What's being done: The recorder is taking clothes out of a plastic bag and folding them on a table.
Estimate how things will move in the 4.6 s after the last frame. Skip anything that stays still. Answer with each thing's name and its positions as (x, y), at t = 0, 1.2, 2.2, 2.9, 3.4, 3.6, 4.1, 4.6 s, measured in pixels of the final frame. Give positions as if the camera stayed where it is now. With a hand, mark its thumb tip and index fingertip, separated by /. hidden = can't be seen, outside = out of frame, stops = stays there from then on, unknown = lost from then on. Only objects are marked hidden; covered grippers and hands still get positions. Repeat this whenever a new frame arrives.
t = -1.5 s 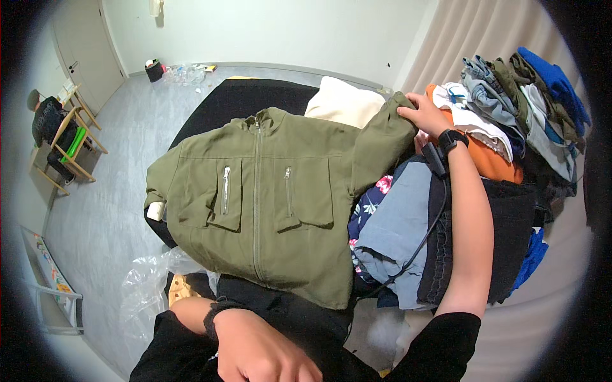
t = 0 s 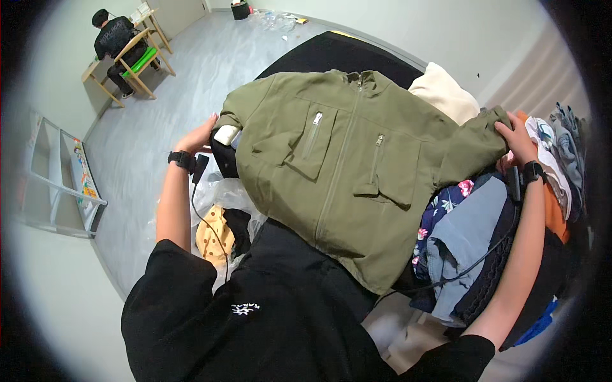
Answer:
olive green zip jacket: (342, 167) (342, 167) (344, 164) (350, 164) (364, 164) (357, 163) (358, 165) (350, 163)
left hand: (217, 114)/(223, 120) (211, 130)/(222, 135) (202, 68)/(191, 49) (335, 183)/(349, 166) (314, 78)/(337, 94) (329, 118)/(327, 103) (360, 86)/(353, 90) (310, 94)/(308, 78)
right hand: (497, 124)/(495, 117) (496, 123)/(494, 117) (496, 124)/(492, 118) (494, 118)/(491, 115) (466, 109)/(456, 100) (457, 123)/(450, 120) (445, 136)/(441, 128) (431, 138)/(428, 128)

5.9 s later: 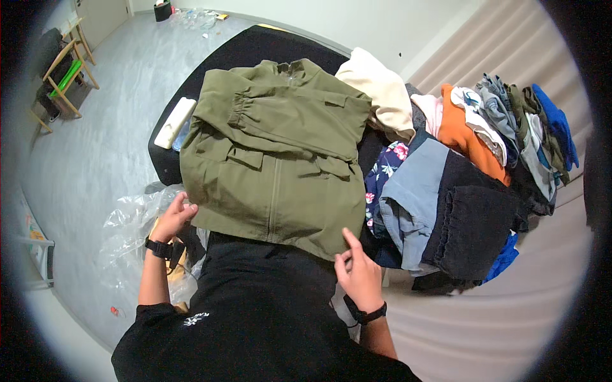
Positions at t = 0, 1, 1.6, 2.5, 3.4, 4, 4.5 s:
olive green zip jacket: (277, 155) (272, 175) (268, 122) (283, 135) (311, 140) (383, 66) (372, 77)
left hand: (196, 210)/(197, 194) (158, 208)/(152, 209) (198, 60)/(196, 50) (204, 113)/(206, 101) (290, 138)/(288, 134) (360, 62)/(351, 26) (344, 100)/(352, 74)
right hand: (340, 260)/(348, 232) (364, 274)/(360, 252) (370, 108)/(390, 98) (327, 168)/(330, 155) (338, 157)/(372, 149) (426, 99)/(468, 92) (339, 147)/(347, 134)

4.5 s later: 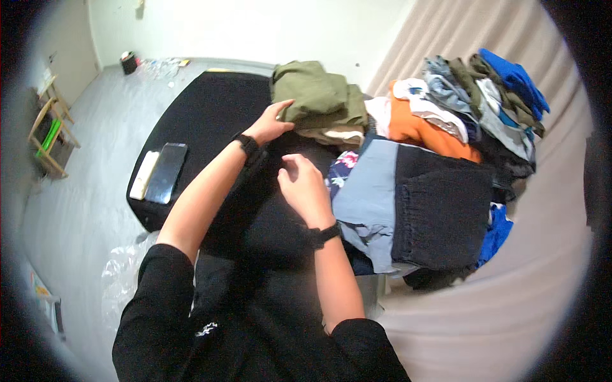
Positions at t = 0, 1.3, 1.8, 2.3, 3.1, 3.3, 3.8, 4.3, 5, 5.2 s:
yellow polka-dot dress: (168, 297) (168, 297) (159, 292) (165, 291) (87, 203) (117, 181) (72, 223) (208, 44) (235, 196) (231, 195)
left hand: (290, 125)/(293, 99) (136, 255)/(131, 251) (176, 294)/(172, 293) (174, 292)/(174, 293) unknown
right hand: (285, 171)/(291, 157) (290, 185)/(287, 183) (289, 186)/(285, 183) (286, 187)/(282, 184) (201, 237)/(199, 185) (186, 224)/(187, 186) (180, 275)/(169, 272) outside (293, 287)/(294, 275) (283, 280)/(282, 266)

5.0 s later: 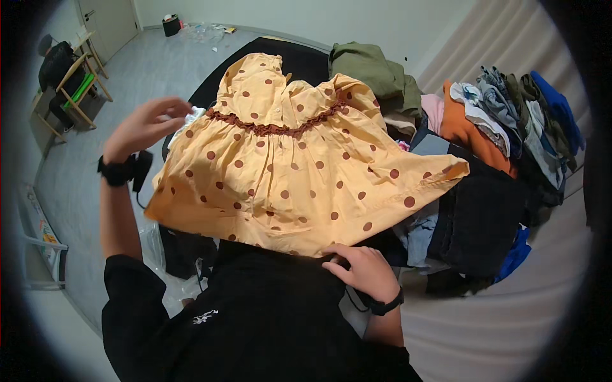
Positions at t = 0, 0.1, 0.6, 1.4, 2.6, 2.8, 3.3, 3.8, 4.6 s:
yellow polka-dot dress: (287, 162) (287, 160) (282, 150) (275, 135) (275, 147) (276, 142) (292, 149) (297, 147) (289, 151)
left hand: (181, 120)/(188, 114) (217, 109)/(222, 103) (240, 73)/(225, 65) (209, 36)/(214, 21) (198, 59)/(204, 64) (181, 50)/(185, 50) (257, 74)/(260, 68) (284, 114)/(292, 112) (276, 111)/(280, 112)
right hand: (329, 264)/(331, 253) (326, 255)/(327, 240) (325, 69)/(326, 62) (346, 54)/(348, 50) (353, 71)/(358, 56) (370, 43)/(377, 27) (389, 94)/(388, 72) (385, 49)/(392, 37) (409, 108)/(421, 105)

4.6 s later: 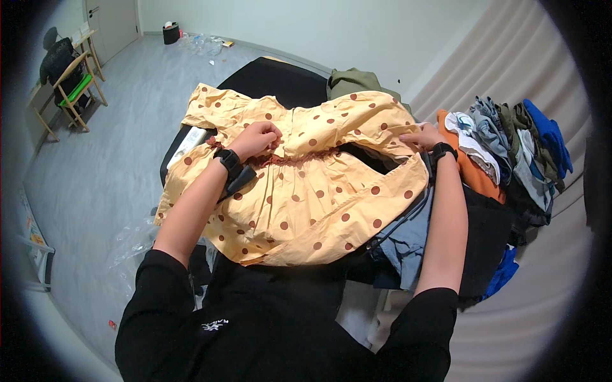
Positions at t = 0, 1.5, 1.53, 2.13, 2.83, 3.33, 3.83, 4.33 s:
yellow polka-dot dress: (287, 177) (282, 177) (281, 177) (264, 178) (265, 177) (278, 176) (279, 183) (281, 178)
left hand: (276, 137)/(280, 138) (274, 130)/(278, 124) (274, 132)/(279, 126) (186, 112)/(186, 107) (178, 104)/(180, 104) (268, 137)/(276, 106) (251, 150)/(258, 140) (257, 106)/(248, 91)
right hand: (404, 137)/(415, 133) (314, 137)/(325, 129) (315, 139)/(324, 133) (324, 139)/(321, 134) (322, 139)/(317, 136) (321, 138)/(317, 137) (320, 141)/(318, 136) (342, 114)/(362, 111)

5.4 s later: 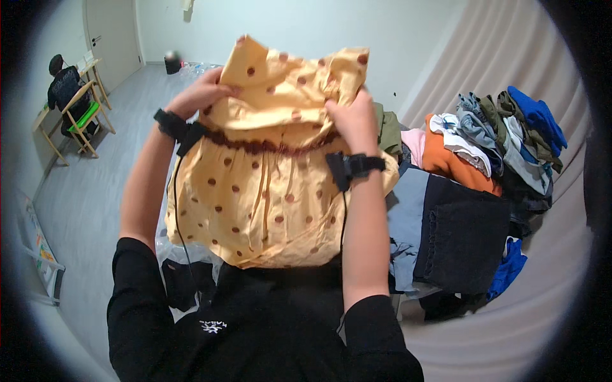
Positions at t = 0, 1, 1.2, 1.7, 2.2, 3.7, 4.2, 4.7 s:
yellow polka-dot dress: (275, 160) (279, 177) (278, 178) (268, 178) (268, 183) (293, 185) (300, 176) (282, 170)
left hand: (238, 93)/(246, 78) (212, 176)/(222, 177) (237, 175)/(246, 164) (247, 226)/(254, 224) (170, 198)/(181, 194) (235, 185)/(238, 178) (270, 212)/(279, 198) (258, 203)/(263, 194)
right hand: (332, 104)/(347, 100) (326, 203)/(319, 191) (332, 200)/(322, 180) (303, 217)/(303, 207) (304, 217)/(305, 208) (350, 184)/(368, 176) (372, 164)/(390, 143) (281, 197)/(279, 189)

